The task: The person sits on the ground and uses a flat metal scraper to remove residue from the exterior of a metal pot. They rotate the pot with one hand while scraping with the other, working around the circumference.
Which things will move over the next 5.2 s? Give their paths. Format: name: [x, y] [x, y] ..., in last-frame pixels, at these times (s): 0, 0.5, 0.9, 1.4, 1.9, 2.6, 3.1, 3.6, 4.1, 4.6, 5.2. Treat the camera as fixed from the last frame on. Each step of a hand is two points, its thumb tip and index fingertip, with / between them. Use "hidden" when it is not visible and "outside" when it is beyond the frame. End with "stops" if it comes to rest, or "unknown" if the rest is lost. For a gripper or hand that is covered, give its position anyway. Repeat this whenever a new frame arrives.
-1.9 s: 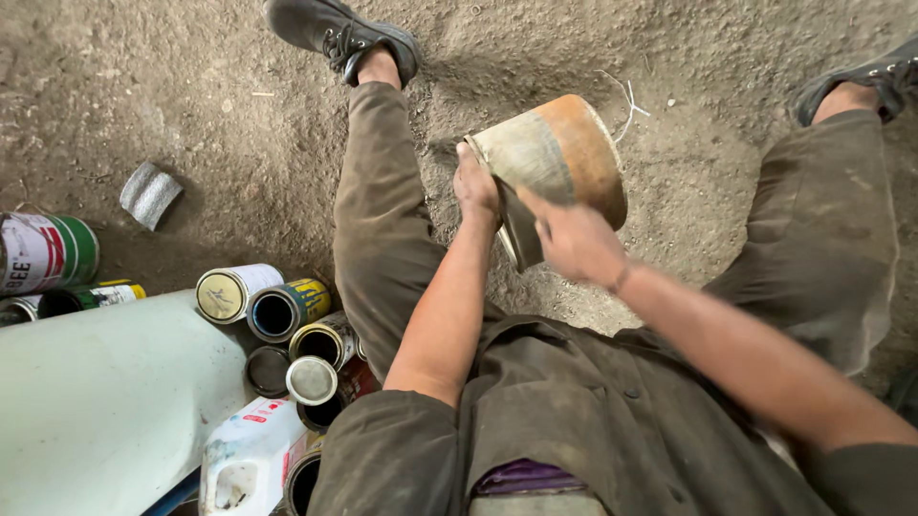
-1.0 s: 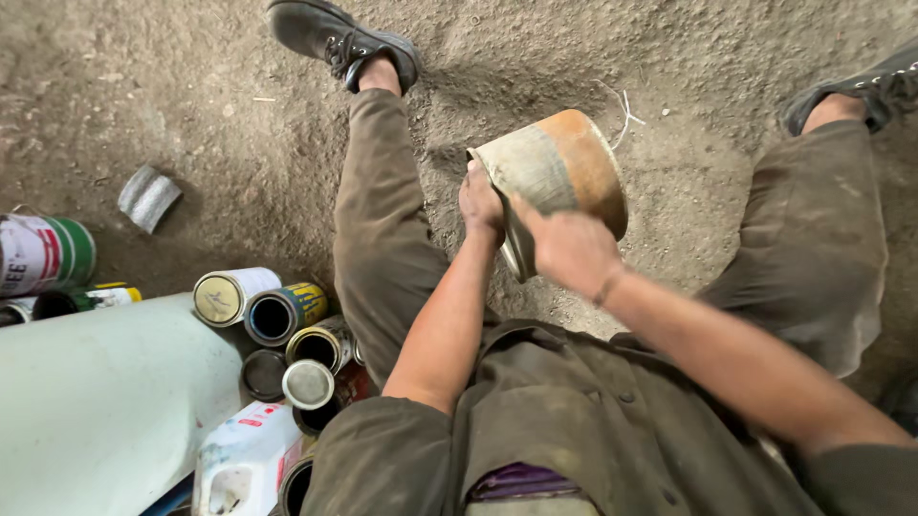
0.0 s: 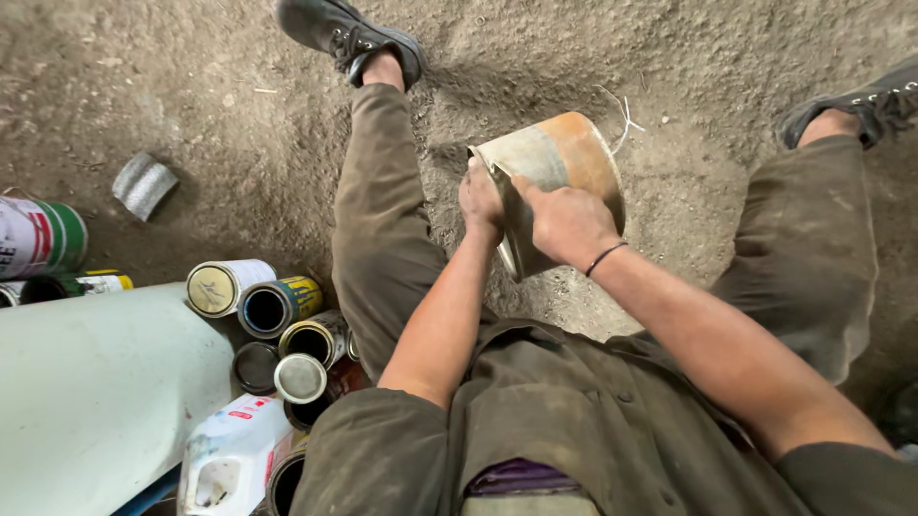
flat metal scraper: [508, 175] [508, 191] [519, 165] [508, 187] [507, 193] [508, 181] [514, 183] [521, 185] [527, 187] [544, 179] [521, 210]
right hand: [546, 221]/[523, 186] [545, 225]/[526, 199] [548, 214]/[523, 181] [543, 213]/[518, 182] [548, 219]/[523, 186] [541, 211]/[518, 173] [541, 206]/[520, 170] [557, 188]/[540, 164] [566, 213]/[534, 169] [574, 218]/[546, 177] [569, 224]/[543, 190]

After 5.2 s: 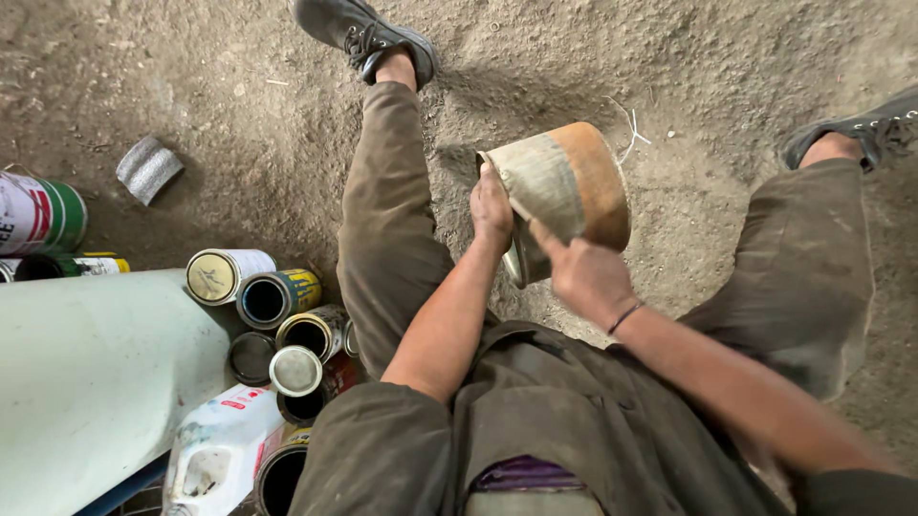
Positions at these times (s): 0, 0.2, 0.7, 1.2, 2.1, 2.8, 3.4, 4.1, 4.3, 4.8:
rusty metal pot: [555, 199] [552, 199] [554, 197] [551, 198] [550, 190] [549, 186] [544, 186] [544, 173] stops
flat metal scraper: [525, 215] [560, 190] [524, 215] [576, 184] [527, 220] [523, 225] [567, 174] [525, 224] [566, 160] [537, 203]
left hand: [483, 166]/[509, 173] [484, 163]/[510, 172] [481, 164]/[508, 166] [481, 160]/[503, 168] [471, 140]/[487, 162] [470, 139]/[487, 154] [478, 169]/[500, 175] [463, 158]/[490, 166] [462, 158]/[484, 169] [466, 158]/[493, 164]
right hand: [572, 231]/[549, 196] [571, 233]/[554, 192] [564, 239]/[543, 198] [575, 232]/[574, 197] [553, 243]/[547, 205] [549, 246]/[537, 200] [571, 214]/[577, 170] [547, 229]/[539, 185] [564, 209]/[574, 170] [549, 218]/[553, 172]

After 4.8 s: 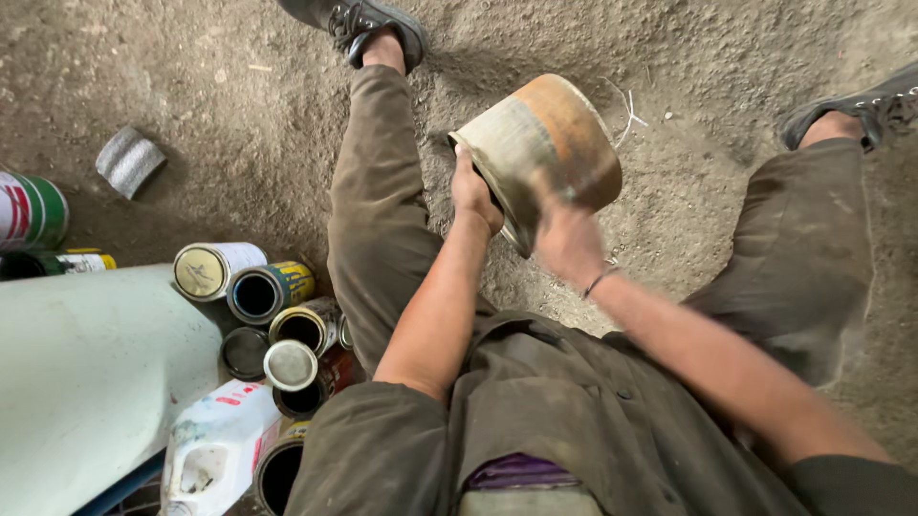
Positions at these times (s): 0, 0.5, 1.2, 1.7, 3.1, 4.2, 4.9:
flat metal scraper: [532, 189] [512, 191] [511, 178] [513, 172] [501, 166] [491, 172] [505, 165]
right hand: [545, 205]/[548, 157] [538, 213]/[525, 172] [529, 196]/[522, 155] [529, 193]/[521, 147] [534, 201]/[517, 164] [533, 211]/[504, 171] [542, 199]/[518, 164]

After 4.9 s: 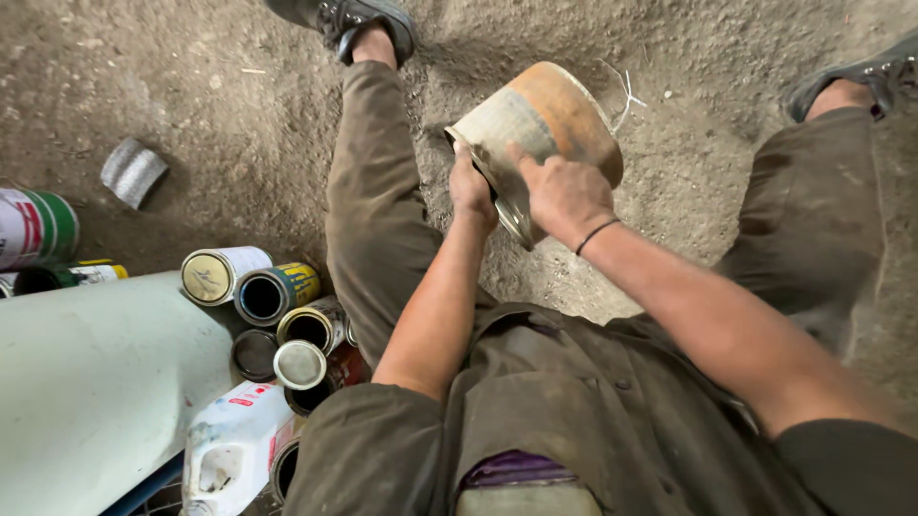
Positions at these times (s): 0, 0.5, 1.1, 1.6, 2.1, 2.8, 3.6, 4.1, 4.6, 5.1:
flat metal scraper: [502, 155] [493, 169] [518, 154] [526, 119] [494, 163] [495, 177] [539, 165] [524, 160] [549, 168] [518, 198]
right hand: [541, 187]/[515, 153] [541, 192]/[514, 163] [541, 168]/[521, 140] [539, 158]/[529, 141] [531, 164]/[528, 152] [546, 196]/[521, 167] [571, 196]/[545, 154] [553, 201]/[538, 156] [562, 195]/[568, 202] [538, 209]/[545, 211]

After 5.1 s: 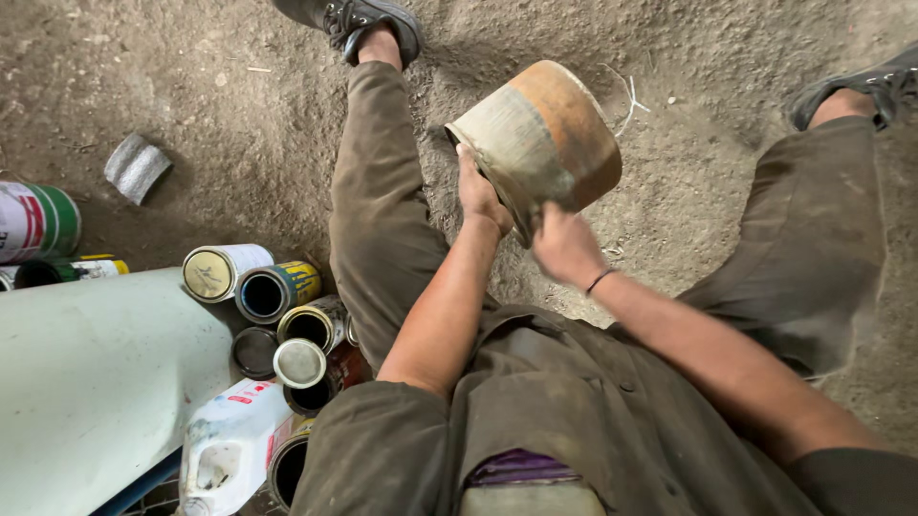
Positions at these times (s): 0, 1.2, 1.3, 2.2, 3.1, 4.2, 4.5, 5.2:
flat metal scraper: [521, 201] [543, 170] [562, 143] [517, 206] [557, 156] [524, 202] [537, 175] [573, 129]
left hand: [454, 142]/[485, 153] [457, 148]/[491, 149] [455, 147]/[489, 147] [452, 144]/[492, 135] [451, 145]/[487, 137] [448, 144]/[482, 145] [447, 145]/[482, 137] [448, 143]/[483, 134]
right hand: [540, 212]/[547, 215] [549, 203]/[556, 210] [557, 185]/[563, 196] [539, 211]/[547, 210] [559, 199]/[563, 207] [538, 203]/[546, 214] [550, 198]/[558, 206] [566, 174]/[571, 182]

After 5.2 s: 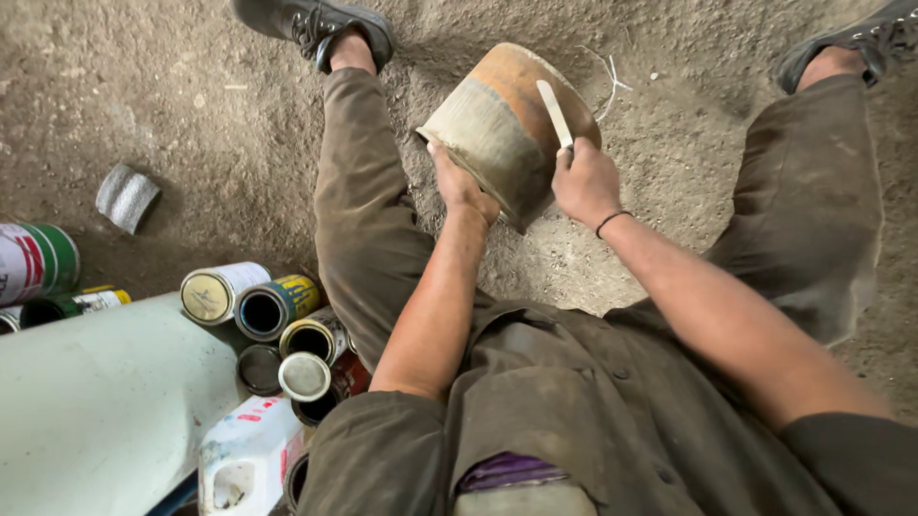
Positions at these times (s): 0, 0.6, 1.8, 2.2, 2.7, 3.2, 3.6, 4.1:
flat metal scraper: [555, 116] [507, 200] [515, 193] [521, 191] [509, 196] [537, 166] [517, 184] [519, 146]
right hand: [552, 162]/[559, 170] [528, 201]/[535, 200] [532, 192]/[541, 201] [536, 195]/[543, 200] [531, 197]/[537, 201] [538, 192]/[544, 204] [534, 202]/[540, 204] [525, 191]/[537, 197]

